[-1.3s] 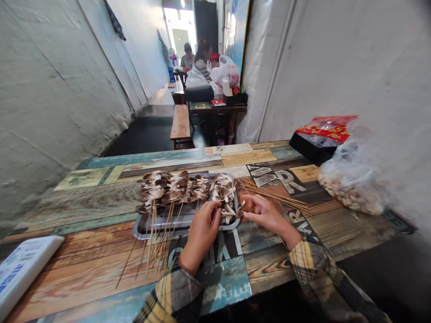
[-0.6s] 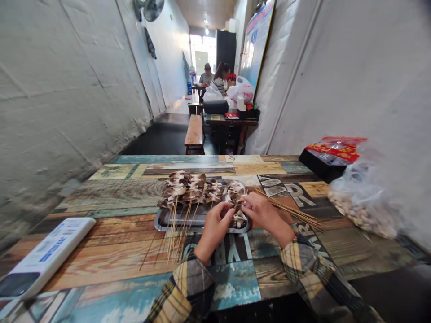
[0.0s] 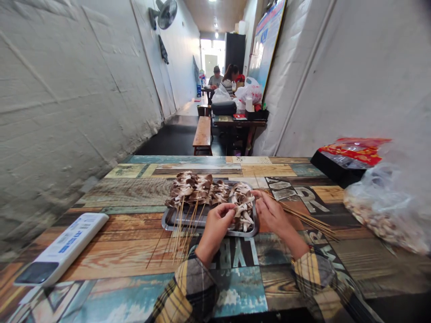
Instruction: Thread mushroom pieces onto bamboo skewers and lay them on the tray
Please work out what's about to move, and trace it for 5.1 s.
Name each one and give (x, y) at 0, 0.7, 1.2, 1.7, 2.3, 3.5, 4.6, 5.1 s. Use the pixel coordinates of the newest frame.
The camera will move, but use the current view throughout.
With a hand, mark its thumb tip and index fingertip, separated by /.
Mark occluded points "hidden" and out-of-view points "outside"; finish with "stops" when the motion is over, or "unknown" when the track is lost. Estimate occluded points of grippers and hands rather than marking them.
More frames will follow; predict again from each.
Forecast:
bamboo skewer: (286, 211) (268, 266) (275, 303) (274, 303) (274, 300) (273, 296) (276, 305) (271, 303)
oyster mushroom piece: (238, 209) (236, 208) (242, 214) (246, 218) (246, 219) (251, 224) (262, 232) (252, 238)
left hand: (237, 211)/(237, 208) (238, 209)/(238, 212) (246, 214)/(244, 220) (251, 221)/(247, 227) (250, 220)/(246, 226) (251, 223)/(246, 231) (241, 214)/(241, 213) (237, 206)/(237, 208)
right hand: (256, 201)/(250, 194) (255, 239)/(244, 231) (260, 256)/(252, 241) (260, 256)/(251, 239) (260, 256)/(252, 239) (259, 254)/(251, 239) (268, 247)/(261, 240) (260, 250)/(253, 244)

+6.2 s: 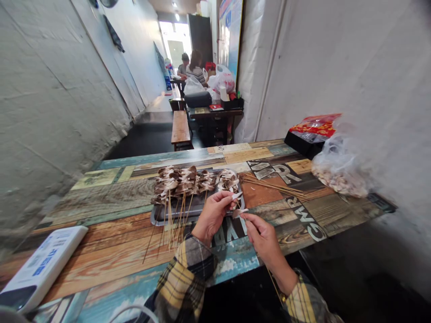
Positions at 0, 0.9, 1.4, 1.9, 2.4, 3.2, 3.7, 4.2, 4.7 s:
oyster mushroom piece: (239, 213) (240, 213) (241, 213) (243, 211) (245, 212) (247, 215) (245, 216) (243, 217) (241, 218)
oyster mushroom piece: (235, 197) (236, 199) (238, 201) (242, 205) (244, 208) (249, 211) (247, 211) (244, 212) (242, 213)
left hand: (236, 198)/(235, 197) (238, 200)/(235, 202) (240, 202)/(236, 205) (241, 200)/(244, 203) (247, 206)/(242, 217) (234, 202)/(237, 202) (229, 193)/(230, 195) (228, 197)/(229, 192) (236, 200)/(234, 194)
right hand: (246, 221)/(239, 217) (247, 223)/(240, 217) (247, 223)/(241, 217) (248, 220)/(243, 217) (248, 222)/(245, 226) (252, 219)/(247, 220) (249, 220)/(245, 221) (248, 221)/(243, 224) (246, 222)/(241, 225)

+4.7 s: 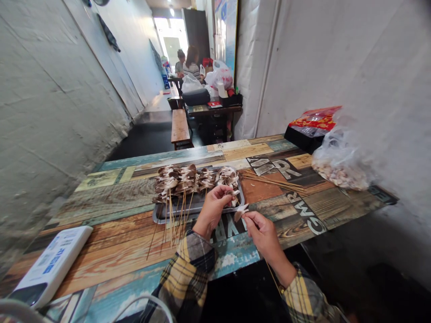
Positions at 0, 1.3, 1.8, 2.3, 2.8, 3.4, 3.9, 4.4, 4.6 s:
oyster mushroom piece: (234, 193) (236, 198) (241, 203) (240, 203) (243, 208) (252, 203) (249, 204) (246, 206) (245, 207)
left hand: (235, 196)/(233, 191) (238, 198)/(235, 197) (242, 199)/(243, 201) (242, 199)/(240, 208) (245, 204)/(242, 211) (234, 201)/(232, 205) (230, 200)/(231, 200) (228, 192)/(226, 192) (227, 193)/(225, 190)
right hand: (245, 218)/(241, 221) (247, 218)/(242, 222) (247, 217)/(243, 221) (246, 218)/(242, 221) (247, 218)/(243, 222) (255, 214)/(251, 216) (252, 215)/(249, 216) (249, 217)/(245, 219) (247, 218)/(244, 221)

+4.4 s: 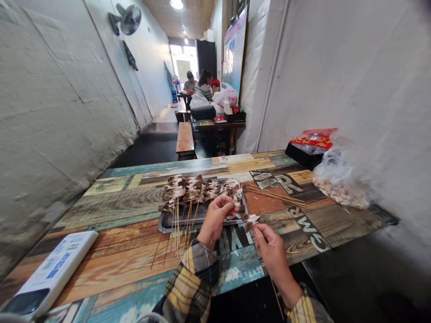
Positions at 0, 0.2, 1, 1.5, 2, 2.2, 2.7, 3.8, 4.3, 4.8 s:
bamboo skewer: (264, 266) (264, 267) (264, 267) (263, 266) (264, 264) (264, 264) (264, 263) (266, 257) (266, 261) (268, 263)
oyster mushroom piece: (235, 207) (233, 206) (234, 203) (236, 205) (239, 205) (239, 205) (242, 204) (251, 210) (251, 212) (253, 217)
left hand: (235, 203)/(232, 203) (234, 203)/(232, 201) (237, 204)/(236, 202) (236, 202)/(232, 202) (238, 204)/(236, 203) (239, 203)/(236, 203) (241, 204)/(238, 204) (249, 210)/(247, 209) (252, 209)/(249, 218) (256, 215)/(249, 225)

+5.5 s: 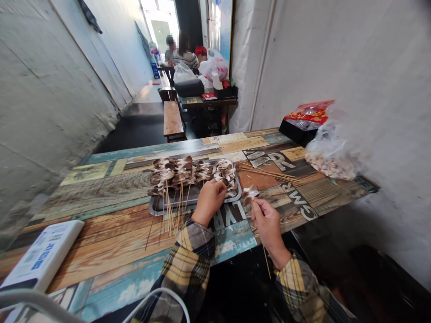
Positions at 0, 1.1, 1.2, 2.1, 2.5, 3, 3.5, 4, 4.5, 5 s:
oyster mushroom piece: (251, 189) (239, 196) (239, 196) (238, 197) (238, 196) (237, 197) (238, 197) hidden hidden hidden
oyster mushroom piece: (224, 186) (231, 185) (230, 185) (231, 185) (230, 186) (230, 184) (229, 186) (234, 193) (238, 193) (238, 192)
left hand: (225, 191)/(228, 193) (231, 183)/(232, 185) (230, 183)/(232, 184) (234, 188)/(228, 187) (231, 185)/(230, 186) (232, 185)/(227, 179) (232, 187)/(225, 177) (237, 195)/(233, 183) (239, 190)/(238, 197) (237, 188)/(235, 197)
right hand: (254, 203)/(250, 206) (243, 208)/(240, 212) (243, 208)/(240, 212) (243, 209)/(239, 213) (242, 208)/(238, 211) (241, 208)/(238, 212) (242, 209)/(238, 212) (242, 210)/(239, 214) (243, 208)/(240, 213) (243, 209)/(242, 217)

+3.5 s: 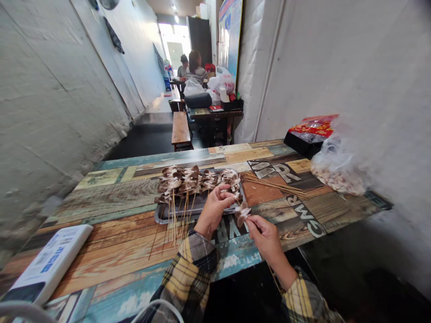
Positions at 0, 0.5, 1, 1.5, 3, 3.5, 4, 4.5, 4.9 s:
oyster mushroom piece: (235, 196) (239, 204) (244, 204) (243, 203) (255, 201) (253, 202) (251, 203) (240, 209) (241, 209)
oyster mushroom piece: hidden hidden hidden hidden hidden hidden (226, 190) (233, 196) (232, 195)
left hand: (237, 198)/(231, 187) (243, 206)/(238, 193) (245, 201)/(244, 208) (242, 199)/(241, 208) (223, 193)/(226, 194) (221, 199)/(223, 202) (232, 194)/(229, 188) stops
right hand: (247, 221)/(243, 224) (247, 222)/(244, 226) (248, 220)/(245, 224) (249, 221)/(247, 229) (260, 216)/(256, 223) (258, 216)/(254, 223) (256, 217)/(252, 224) (246, 223)/(244, 230) (247, 222)/(244, 230)

